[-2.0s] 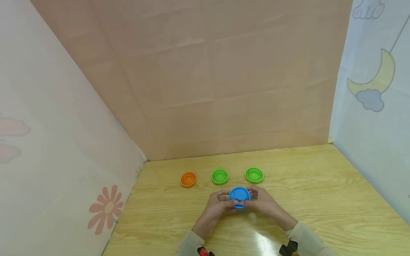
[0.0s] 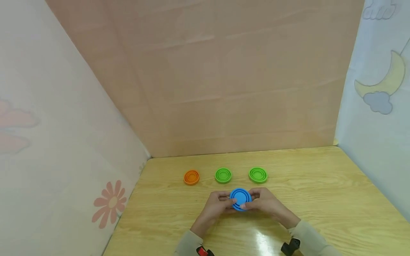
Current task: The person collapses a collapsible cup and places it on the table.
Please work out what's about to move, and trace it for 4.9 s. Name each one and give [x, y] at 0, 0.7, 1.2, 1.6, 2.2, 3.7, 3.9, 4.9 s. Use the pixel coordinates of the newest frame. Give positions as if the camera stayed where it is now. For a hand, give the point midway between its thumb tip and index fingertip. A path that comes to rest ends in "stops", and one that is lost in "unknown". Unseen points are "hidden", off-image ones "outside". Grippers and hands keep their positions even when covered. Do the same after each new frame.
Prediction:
blue collapsible cup: [241, 199] [241, 199] [241, 200] [241, 202] [244, 202] [245, 201] [246, 202] [262, 187]
left hand: [241, 201] [241, 199] [240, 200] [240, 203] [241, 202] [242, 199] [243, 199] [259, 187]
right hand: [247, 205] [249, 201] [249, 198] [248, 202] [252, 201] [257, 196] [258, 199] [276, 188]

